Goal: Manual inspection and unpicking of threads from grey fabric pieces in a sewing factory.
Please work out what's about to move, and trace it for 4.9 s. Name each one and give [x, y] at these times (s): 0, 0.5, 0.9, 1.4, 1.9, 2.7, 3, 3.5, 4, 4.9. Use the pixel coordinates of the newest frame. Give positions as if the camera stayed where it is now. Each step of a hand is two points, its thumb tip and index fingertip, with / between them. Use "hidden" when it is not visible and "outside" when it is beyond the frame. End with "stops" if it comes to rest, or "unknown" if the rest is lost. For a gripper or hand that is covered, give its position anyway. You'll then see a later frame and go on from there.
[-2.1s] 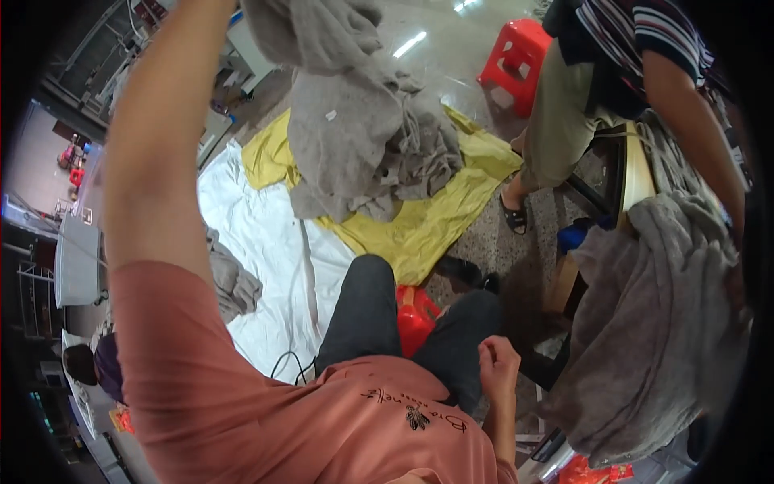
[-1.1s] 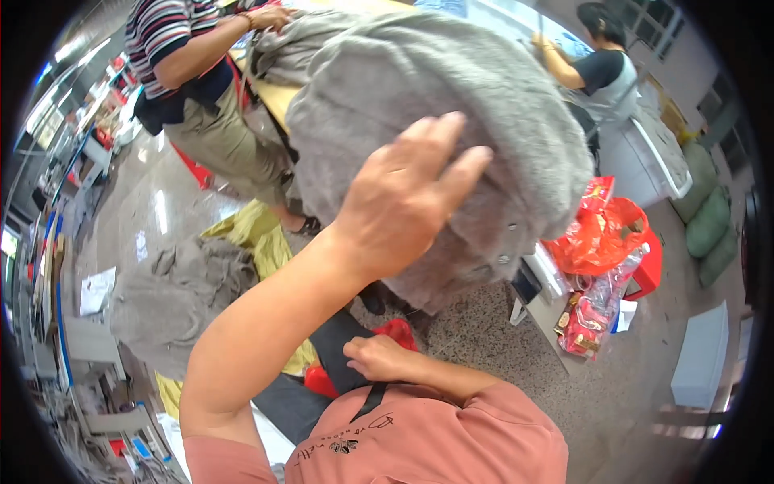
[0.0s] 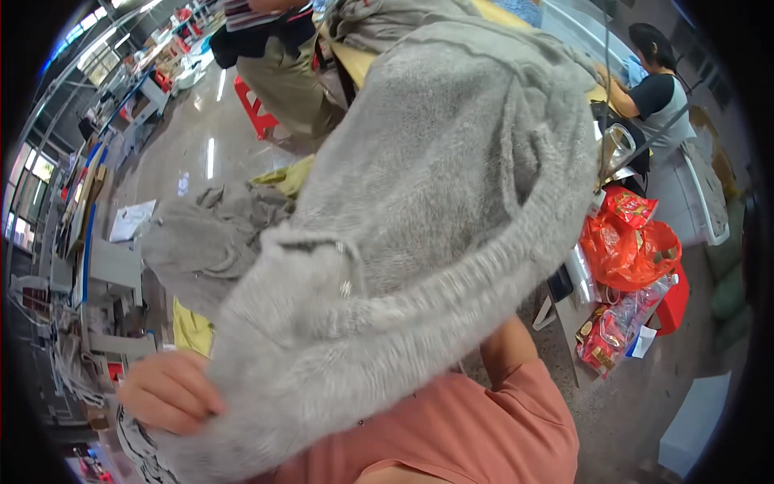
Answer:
grey knit cardigan: [399, 254] [397, 261] [382, 351] [232, 321] [338, 304] [323, 329] [323, 325] [324, 325] [316, 324] [273, 344]
left hand: [193, 438]/[204, 434] [315, 419]/[355, 408] [403, 321]/[407, 319] [43, 325]/[46, 300] [219, 329]/[238, 321] [308, 354]/[310, 350] [317, 345]/[316, 340] [321, 341]/[321, 340] [295, 356]/[292, 346] [151, 470]/[138, 453]
right hand: [505, 260]/[481, 234] [380, 279]/[376, 242] [404, 319]/[394, 293] [368, 351]/[358, 342] [396, 243]/[397, 223] [320, 335]/[313, 331] [324, 332]/[317, 329] [326, 334]/[323, 329] [324, 328]/[312, 319] [371, 232]/[371, 229]

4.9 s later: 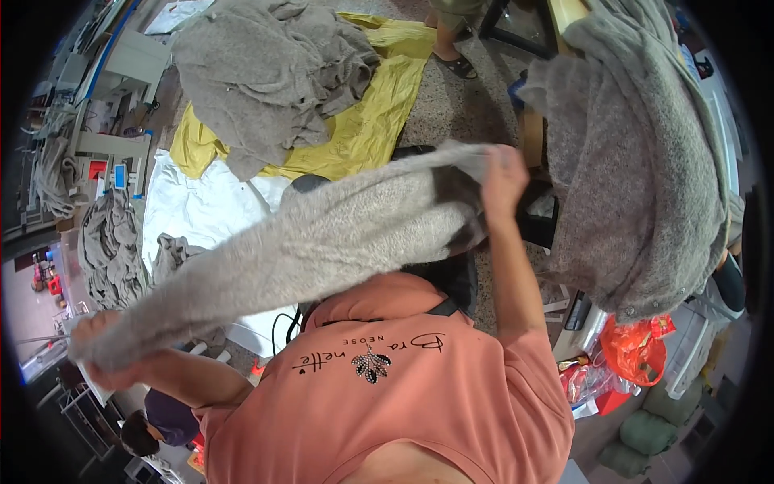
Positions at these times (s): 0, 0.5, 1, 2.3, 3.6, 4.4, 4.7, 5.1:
grey knit cardigan: [327, 236] [408, 248] [348, 229] [347, 222] [382, 243] [355, 225] stops
left hand: [99, 361]/[86, 334] [323, 229]/[325, 210] [340, 247]/[347, 236] [350, 252]/[353, 243] [344, 251]/[350, 248] [351, 249]/[350, 251] [356, 254]/[358, 254] [346, 247]/[348, 249]
right hand: [491, 157]/[492, 153] [455, 377]/[430, 388] [370, 267]/[352, 259] [374, 249]/[366, 237] [487, 320]/[472, 283] [377, 232]/[376, 220] [372, 246]/[369, 240] [369, 252]/[369, 250]

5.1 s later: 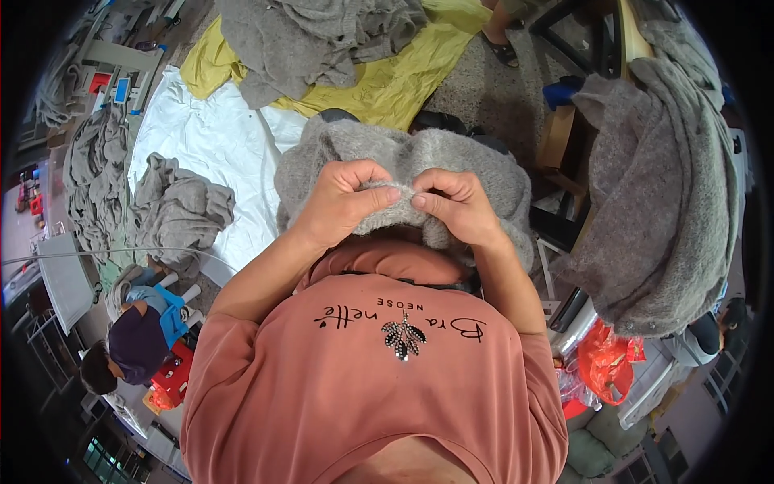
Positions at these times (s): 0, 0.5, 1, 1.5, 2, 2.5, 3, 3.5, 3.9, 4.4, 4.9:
grey knit cardigan: [405, 172] [403, 174] [402, 172] [409, 171] [419, 180] [422, 174] [413, 170] [406, 166] stops
left hand: [396, 191]/[396, 193] [377, 187]/[376, 188] [397, 212]/[401, 207] [404, 209]/[406, 208] [381, 191]/[388, 178] [355, 167]/[359, 152] [423, 196]/[424, 198] [409, 196]/[411, 193] [406, 207]/[411, 200] [405, 206]/[409, 201] [406, 208]/[410, 208]
right hand: [416, 203]/[416, 200] [440, 186]/[438, 187] [415, 210]/[412, 205] [414, 195]/[412, 191] [452, 216]/[458, 192] [491, 223]/[489, 196] [445, 223]/[439, 214] [443, 203]/[427, 189] [429, 215]/[422, 204] [438, 220]/[421, 206] [440, 236]/[434, 209]

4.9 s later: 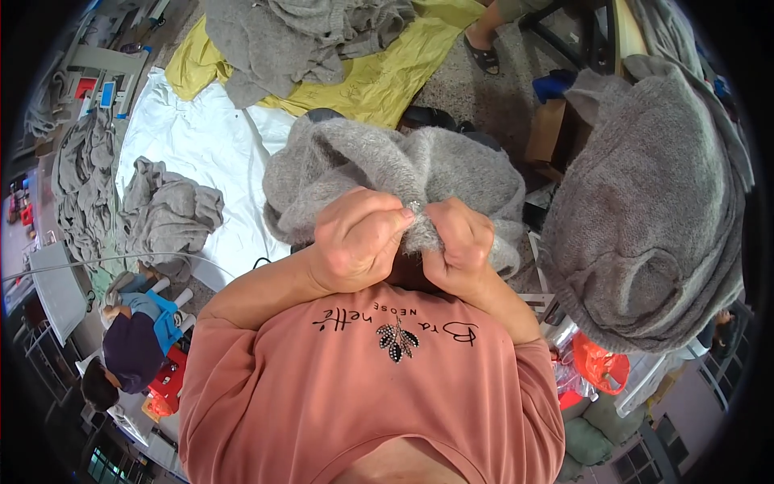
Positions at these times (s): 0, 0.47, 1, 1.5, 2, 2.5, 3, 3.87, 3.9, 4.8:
left hand: [400, 214]/[405, 215] [392, 198]/[393, 191] [387, 211]/[384, 207] [395, 224]/[402, 216] [365, 188]/[372, 176] [336, 161]/[344, 154] [395, 207]/[399, 199] [394, 205]/[392, 212] [394, 206]/[394, 212] [394, 211]/[388, 208]
right hand: [435, 239]/[429, 213] [446, 216]/[439, 189] [403, 207]/[401, 201] [403, 212]/[405, 206] [447, 214]/[451, 192] [459, 228]/[459, 204] [416, 247]/[405, 241] [414, 233]/[409, 219] [413, 235]/[410, 220] [426, 210]/[408, 199]

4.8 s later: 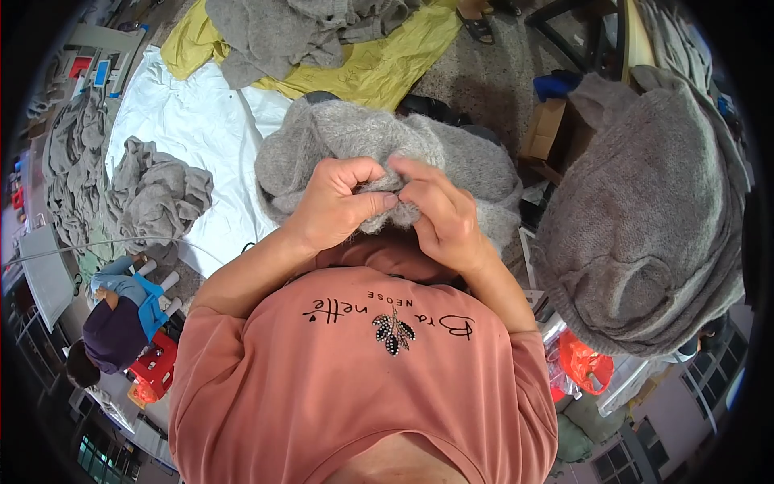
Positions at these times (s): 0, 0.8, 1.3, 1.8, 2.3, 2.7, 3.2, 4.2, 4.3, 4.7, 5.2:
grey knit cardigan: [389, 151] [388, 155] [392, 153] [386, 147] [390, 152] [397, 154] [398, 155] [406, 157] [409, 157] [411, 156] [404, 155]
left hand: [394, 201]/[388, 197] [391, 203]/[396, 196] [387, 203]/[401, 194] [377, 193]/[379, 189] [361, 152]/[367, 148] [340, 128]/[350, 125] [326, 127]/[339, 121] [335, 122]/[342, 117] [339, 120]/[344, 117] [338, 123]/[344, 120] [352, 134]/[358, 128]
right hand: [427, 202]/[409, 190] [428, 215]/[411, 200] [427, 201]/[419, 183] [402, 208]/[400, 183] [441, 191]/[455, 181] [424, 218]/[438, 186] [469, 196]/[466, 181] [470, 173]/[466, 146] [458, 193]/[457, 161] [480, 189]/[484, 163] [474, 207]/[470, 189]

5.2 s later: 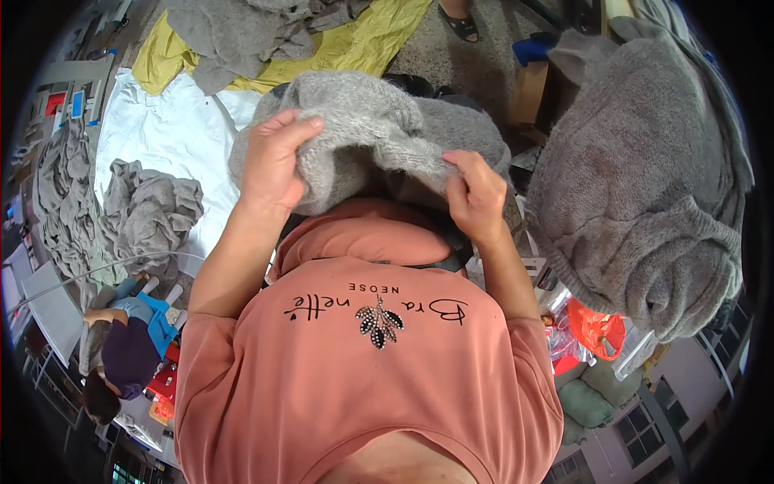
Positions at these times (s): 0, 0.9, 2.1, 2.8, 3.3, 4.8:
grey knit cardigan: [373, 133] [323, 142] [308, 150] [345, 149] [376, 138] hidden
left hand: [315, 120]/[321, 114] [387, 170]/[382, 161] [387, 157]/[380, 159] [270, 210]/[272, 206] [345, 216]/[345, 212] unknown
right hand: [455, 178]/[448, 159] [405, 177]/[398, 167] [423, 153]/[412, 147] [416, 167]/[412, 147] [533, 127]/[524, 111] [459, 158]/[461, 145]

